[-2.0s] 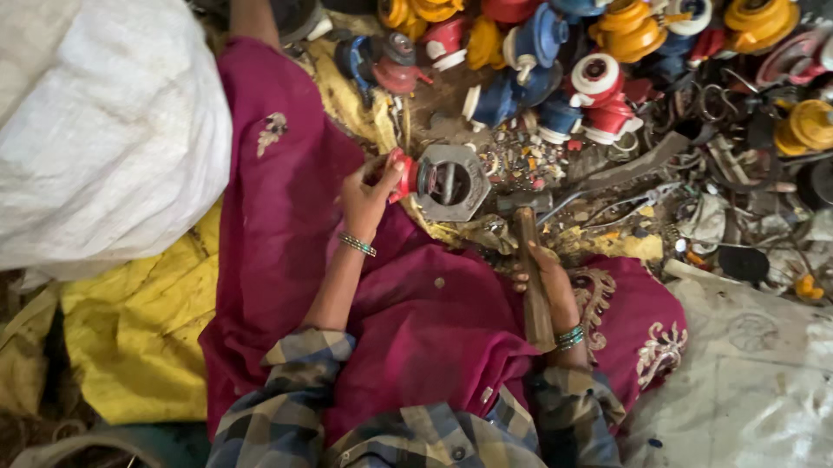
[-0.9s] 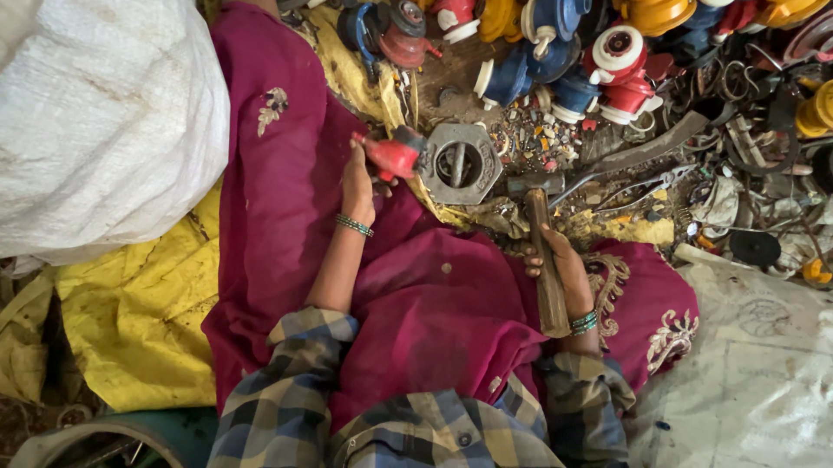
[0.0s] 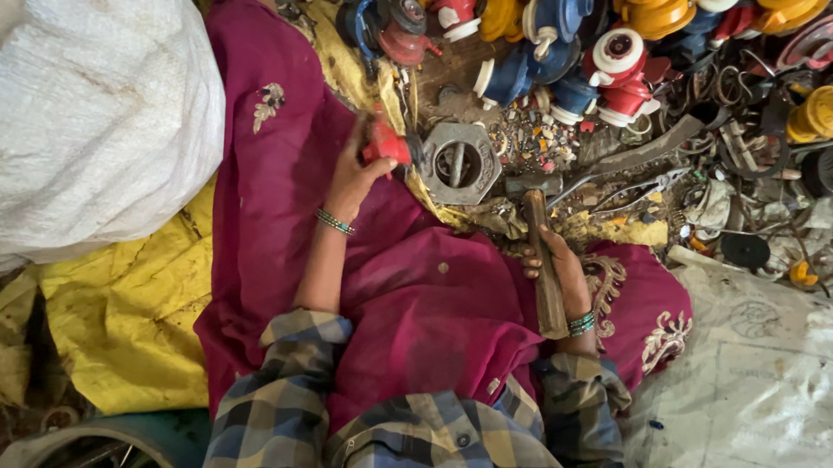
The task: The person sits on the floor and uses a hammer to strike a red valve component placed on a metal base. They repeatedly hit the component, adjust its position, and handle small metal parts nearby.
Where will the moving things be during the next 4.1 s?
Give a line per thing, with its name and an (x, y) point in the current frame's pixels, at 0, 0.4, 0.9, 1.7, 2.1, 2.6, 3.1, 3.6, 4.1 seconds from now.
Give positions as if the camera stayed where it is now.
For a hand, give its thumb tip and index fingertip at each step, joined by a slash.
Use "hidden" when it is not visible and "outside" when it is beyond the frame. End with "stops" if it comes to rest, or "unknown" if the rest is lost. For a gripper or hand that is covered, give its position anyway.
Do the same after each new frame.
red gas regulator valve: (389, 146) (404, 168) (417, 175) (430, 159) (436, 158) (445, 155) (451, 150) (447, 153) (461, 158)
wooden-handled hammer: (543, 247) (545, 248) (549, 248) (529, 251) (508, 217) (497, 207) (480, 205) (569, 240) (816, 298)
left hand: (390, 165)/(367, 114) (371, 138)/(395, 137) (379, 131)/(399, 143) (388, 117)/(399, 137) (383, 126)/(399, 137) (394, 124)/(404, 143) (398, 129)/(406, 137) (395, 121)/(411, 138) (406, 121)/(418, 137)
right hand: (547, 229)/(535, 234) (548, 230)/(534, 232) (551, 232)/(538, 238) (513, 248)/(519, 252) (488, 268)/(511, 251) (488, 249)/(506, 239) (474, 242)/(489, 230) (506, 257)/(509, 259) (565, 248)/(563, 257)

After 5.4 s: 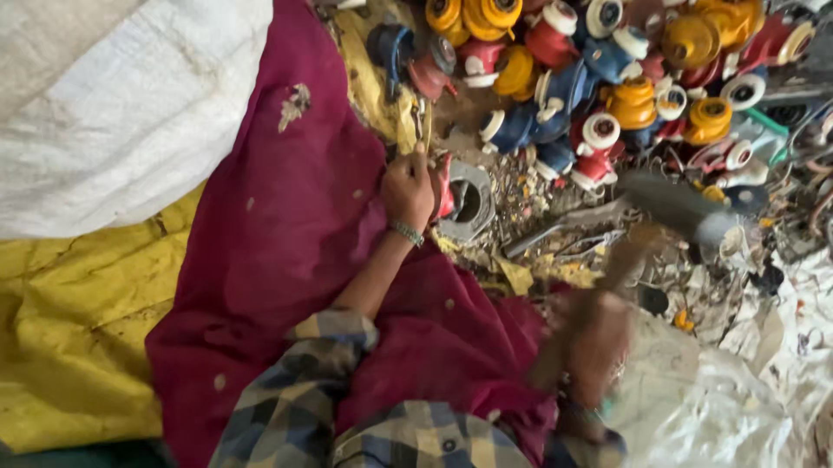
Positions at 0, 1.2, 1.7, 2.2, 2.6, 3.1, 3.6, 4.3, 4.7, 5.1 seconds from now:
red gas regulator valve: (442, 191) (492, 224) stops
wooden-handled hammer: (622, 266) (529, 265) (552, 264) (563, 279) (570, 269) (571, 278) stops
left hand: (421, 147)/(422, 168) (440, 192)/(433, 191) (481, 317)/(464, 304) (483, 309)/(470, 299) (479, 307)/(468, 298) (474, 301)/(464, 297) stops
right hand: (597, 298)/(579, 307) (540, 251)/(519, 260) (568, 257)/(537, 257) (582, 275)/(566, 264) (555, 268)/(578, 271) (584, 213)/(582, 205) (489, 218)/(488, 217) (568, 195)/(559, 194) (529, 224)/(536, 223) (518, 230)/(528, 233)

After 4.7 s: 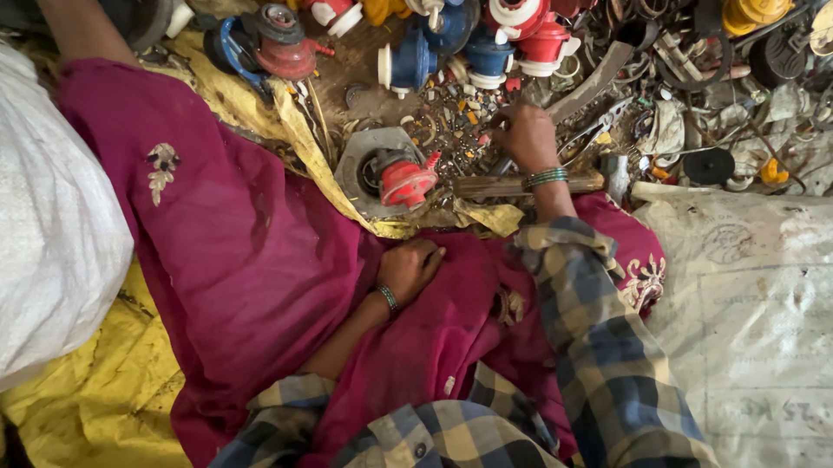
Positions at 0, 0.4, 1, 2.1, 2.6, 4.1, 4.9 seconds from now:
right hand: (488, 130)/(497, 124) (486, 139)/(501, 136) (485, 144)/(493, 136) (476, 136)/(484, 131) (549, 82)/(546, 84) (501, 89)/(498, 97) (475, 116)/(465, 105)

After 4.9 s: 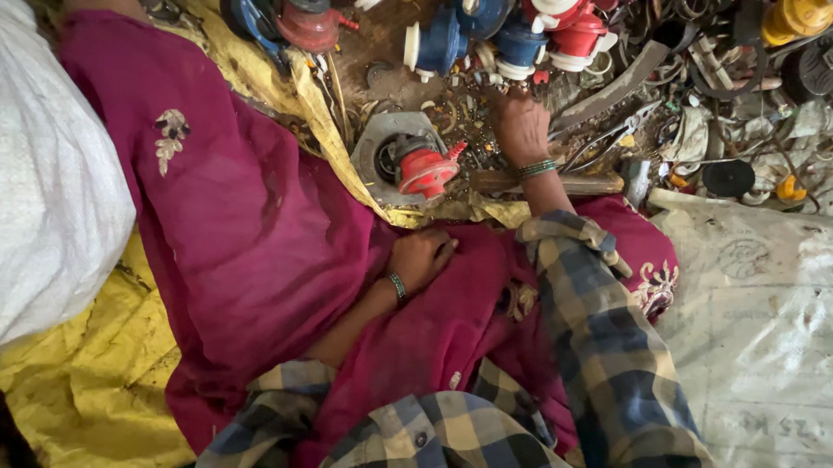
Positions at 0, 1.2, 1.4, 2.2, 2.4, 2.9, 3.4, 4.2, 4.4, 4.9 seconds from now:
right hand: (497, 103)/(488, 91) (482, 105)/(485, 98) (498, 86)/(499, 81) (483, 95)/(484, 74) (485, 90)/(487, 83) (516, 84)/(516, 89) (511, 101)/(519, 96) (488, 94)/(481, 86) (464, 88)/(465, 71) (478, 83)/(482, 74)

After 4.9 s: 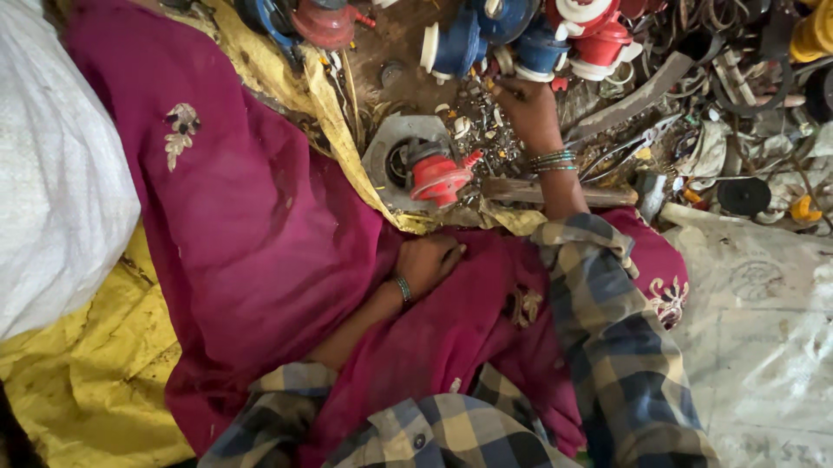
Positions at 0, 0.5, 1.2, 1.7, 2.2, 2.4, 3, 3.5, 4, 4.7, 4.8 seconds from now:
right hand: (492, 88)/(495, 79) (530, 124)/(538, 124) (494, 150)/(491, 120) (515, 102)/(531, 101) (526, 97)/(531, 91) (514, 107)/(531, 105) (530, 93)/(541, 93) (547, 83)/(546, 82) (525, 107)/(535, 104) (523, 101)/(534, 98) (533, 96)/(544, 90)

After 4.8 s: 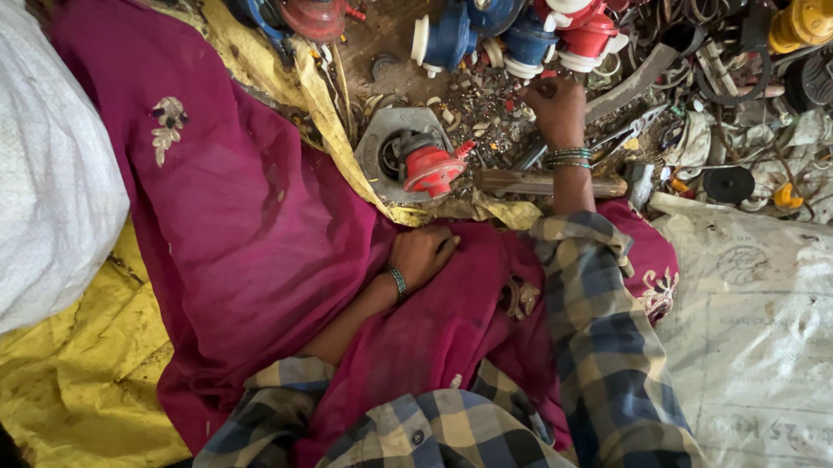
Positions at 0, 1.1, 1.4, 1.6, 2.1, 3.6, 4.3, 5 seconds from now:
right hand: (521, 91)/(532, 86) (512, 99)/(522, 94) (527, 96)/(533, 91) (539, 86)/(534, 87) (505, 98)/(511, 95) (525, 96)/(531, 87) (531, 96)/(528, 84) (519, 94)/(522, 91)

